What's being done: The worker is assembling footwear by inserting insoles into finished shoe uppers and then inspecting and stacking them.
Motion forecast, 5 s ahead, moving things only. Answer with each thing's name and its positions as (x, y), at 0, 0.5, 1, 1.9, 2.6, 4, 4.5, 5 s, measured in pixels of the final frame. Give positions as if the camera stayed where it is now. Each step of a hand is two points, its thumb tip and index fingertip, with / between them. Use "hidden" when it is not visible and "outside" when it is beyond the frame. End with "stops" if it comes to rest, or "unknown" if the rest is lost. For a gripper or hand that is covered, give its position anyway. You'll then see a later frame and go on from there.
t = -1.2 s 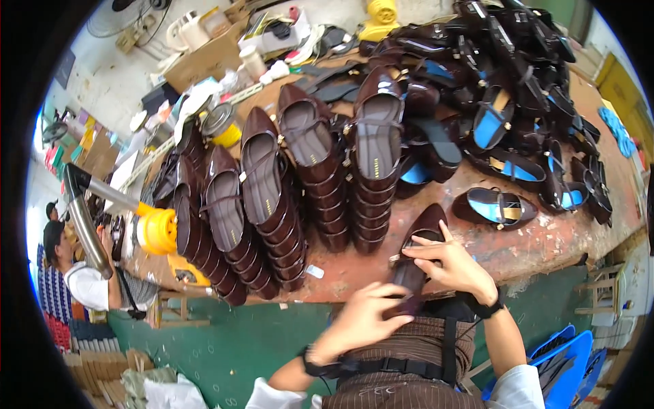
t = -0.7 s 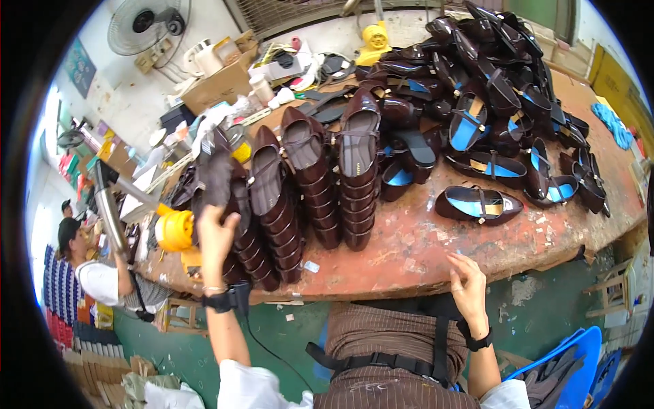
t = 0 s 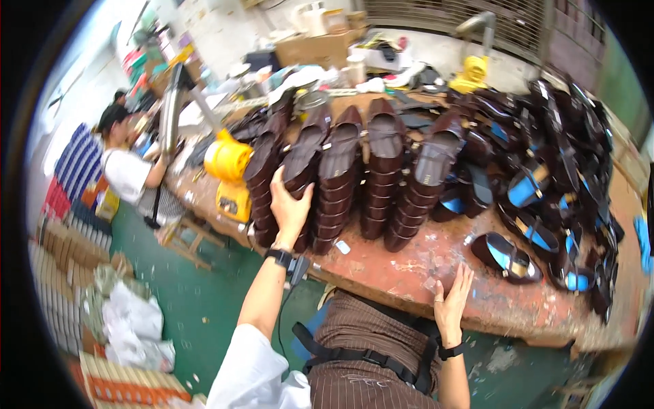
nested stack of glossy brown shoes: (433, 169) (433, 169) (433, 169) (439, 166) (455, 72) (174, 230) (190, 229) (183, 224)
left hand: (311, 185)/(281, 167) (309, 183)/(275, 173) (313, 201)/(276, 171) (321, 206)/(292, 180) (298, 210)/(285, 182) (177, 235)/(195, 236) (185, 234)/(202, 232) (184, 230)/(201, 228)
right hand: (441, 285)/(461, 265) (439, 280)/(448, 265) (438, 282)/(441, 269) (461, 199)/(464, 197) (445, 130)/(455, 134) (199, 226)/(214, 216) (212, 218)/(223, 205) (219, 220)/(229, 209)

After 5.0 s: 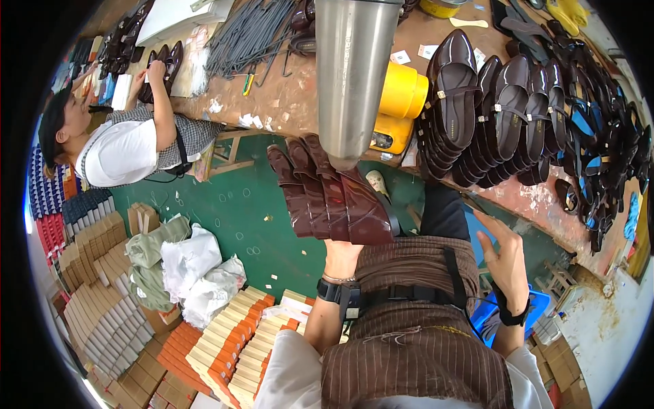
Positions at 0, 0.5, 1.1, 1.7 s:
nested stack of glossy brown shoes: (331, 196) (318, 207) (394, 226) (365, 205)
left hand: (324, 197)/(344, 181) (307, 217)/(325, 197) (334, 247)/(331, 210) (316, 235)/(308, 223)
right hand: (482, 233)/(479, 213) (421, 248)/(422, 210) (410, 231)/(392, 234) (392, 206)/(369, 210)

